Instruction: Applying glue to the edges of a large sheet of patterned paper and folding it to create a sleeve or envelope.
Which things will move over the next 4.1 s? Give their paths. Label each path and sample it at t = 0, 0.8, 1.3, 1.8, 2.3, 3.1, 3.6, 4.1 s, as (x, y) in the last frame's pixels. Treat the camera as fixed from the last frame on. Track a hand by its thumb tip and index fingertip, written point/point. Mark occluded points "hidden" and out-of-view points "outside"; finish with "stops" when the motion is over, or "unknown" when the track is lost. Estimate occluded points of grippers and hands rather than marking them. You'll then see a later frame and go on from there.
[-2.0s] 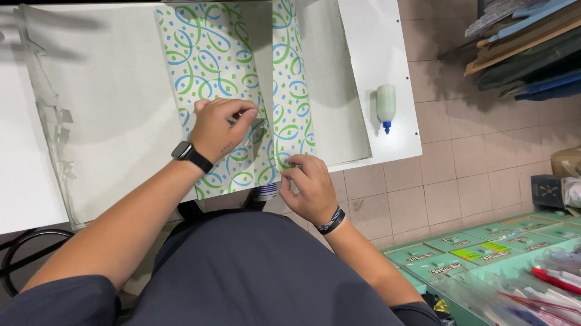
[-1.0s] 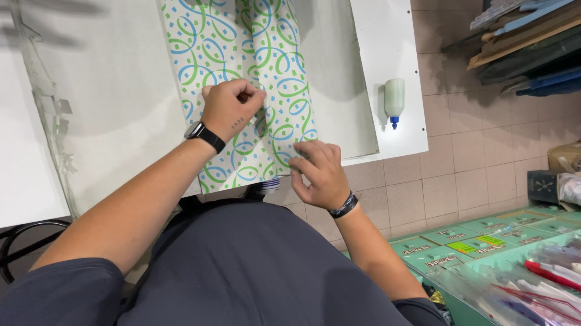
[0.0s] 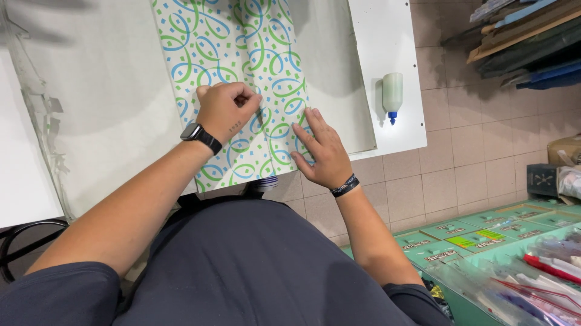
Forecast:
green and blue patterned paper sleeve: (234, 77) (234, 78) (233, 69) (230, 66) (229, 66) (243, 66) stops
left hand: (256, 97)/(255, 106) (282, 164)/(272, 161) (278, 165)/(271, 161) (278, 157)/(303, 157) (276, 154)/(304, 155) (274, 157)/(302, 148) (272, 160)/(296, 151) (273, 160)/(290, 156)
right hand: (290, 152)/(291, 125) (291, 154)/(294, 124) (302, 158)/(313, 114) (312, 153)/(324, 113) (302, 104)/(325, 71) (308, 27)/(342, 1) outside outside

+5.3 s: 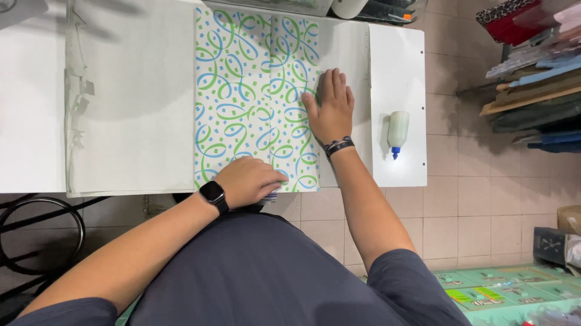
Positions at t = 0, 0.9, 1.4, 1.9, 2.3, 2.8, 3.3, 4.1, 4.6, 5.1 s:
green and blue patterned paper sleeve: (257, 100) (252, 97) (243, 98) (240, 96) (240, 95) (238, 93) (238, 92) (239, 95) (239, 95) (237, 90)
left hand: (279, 185)/(284, 180) (307, 183)/(317, 156) (300, 146)/(314, 123) (309, 111)/(306, 71) (308, 76)/(299, 32) (307, 59)/(297, 14) (294, 70)/(286, 29) (295, 65)/(278, 24) (304, 101)/(316, 70) (300, 129)/(321, 108)
right hand: (304, 90)/(329, 73) (314, 134)/(319, 113) (289, 163)/(309, 140) (277, 157)/(311, 139) (273, 157)/(313, 136) (274, 158)/(314, 136) (274, 158)/(314, 136) (274, 158)/(315, 137) (271, 158)/(312, 139) (261, 150)/(298, 131)

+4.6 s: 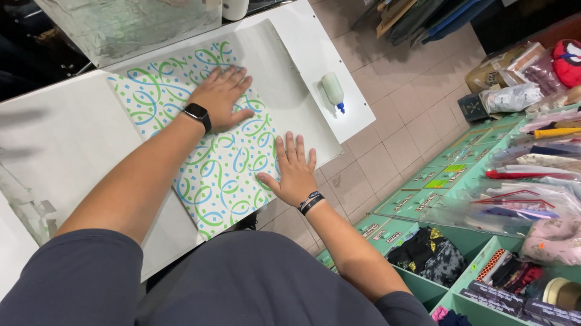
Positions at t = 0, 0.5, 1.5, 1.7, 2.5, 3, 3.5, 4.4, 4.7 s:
green and blue patterned paper sleeve: (198, 136) (193, 132) (207, 127) (211, 131) (222, 134) (224, 136) (217, 144) (229, 164) (268, 182)
left hand: (256, 113)/(250, 80) (264, 135)/(271, 110) (248, 71)/(232, 37) (250, 86)/(236, 54) (269, 222)/(276, 198) (251, 236)/(255, 236) (211, 235)/(225, 236) (211, 257)/(215, 257) (203, 256)/(202, 257)
right hand: (257, 174)/(279, 139) (245, 171)/(264, 139) (267, 217)/(267, 185) (270, 217)/(268, 189) (290, 167)/(284, 164) (295, 149)/(292, 158) (277, 202)/(278, 214) (290, 211)/(291, 216) (328, 228)/(330, 233)

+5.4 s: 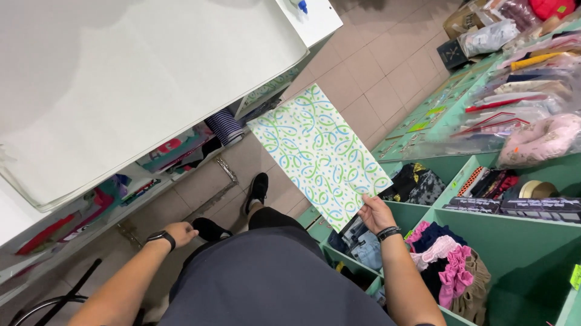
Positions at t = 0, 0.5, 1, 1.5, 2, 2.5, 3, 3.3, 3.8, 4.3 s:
green and blue patterned paper sleeve: (320, 156) (305, 119) (277, 93) (292, 76) (294, 76) (288, 77) (293, 76) (290, 78) (287, 81) (286, 81)
left hand: (198, 230)/(192, 230) (209, 210)/(201, 210) (229, 214)/(220, 218) (248, 237)/(244, 241) (254, 247)/(248, 241) (260, 244)/(251, 240) (254, 250)/(249, 247) (260, 243)/(252, 241) stops
right hand: (364, 197)/(365, 201) (346, 153)/(350, 157) (301, 104)/(297, 108) (280, 87)/(286, 90) (279, 85)/(278, 85) (285, 80)/(282, 80) (289, 76)/(288, 82) (290, 81)/(287, 82) (291, 77)/(287, 78) (291, 78)/(285, 83)

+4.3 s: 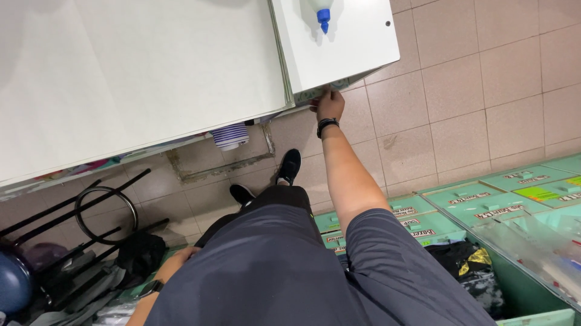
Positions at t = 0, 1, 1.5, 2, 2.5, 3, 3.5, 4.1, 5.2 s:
glue bottle with blue nozzle: (322, 6) (322, 6) (322, 6) (322, 6) (322, 6) (322, 6) (322, 6) (322, 6) outside
left hand: (201, 264)/(204, 250) (201, 265)/(204, 252) (201, 268)/(202, 252) (201, 268)/(204, 255) (204, 263)/(208, 251) (206, 259)/(207, 245) (187, 222)/(194, 216) (81, 147)/(92, 139) (248, 63)/(265, 21)
right hand: (329, 86)/(320, 91) (272, 105)/(280, 95) (272, 109)/(271, 116) (266, 114)/(269, 123) (283, 146)/(290, 154) (251, 124)/(263, 132) (240, 167)/(263, 169) (227, 148)/(243, 151) outside

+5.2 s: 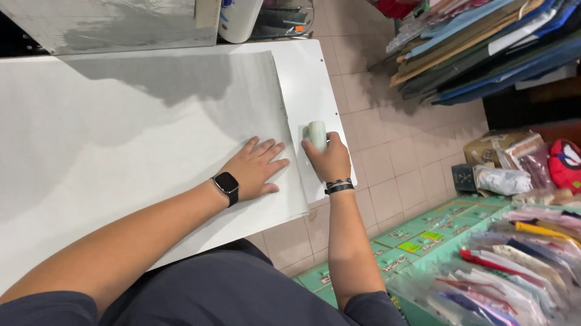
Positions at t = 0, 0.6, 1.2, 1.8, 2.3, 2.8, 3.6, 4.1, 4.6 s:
glue bottle with blue nozzle: (317, 136) (299, 48) (280, 23) (279, 34) (286, 61) (295, 96) (312, 149) (320, 177) (336, 173)
left hand: (277, 188)/(286, 162) (277, 122)/(267, 89) (278, 120)/(262, 62) (277, 118)/(255, 54) (275, 120)/(254, 54) (275, 118)/(253, 54) (278, 117)/(257, 68) (278, 115)/(254, 76) (272, 115)/(249, 67)
right hand: (301, 142)/(323, 139) (298, 39)/(292, 44) (267, 22)/(276, 19) (266, 34)/(273, 33) (273, 62)/(279, 63) (282, 99)/(287, 98) (300, 153)/(303, 151) (309, 181)/(311, 177) (335, 172)/(325, 171)

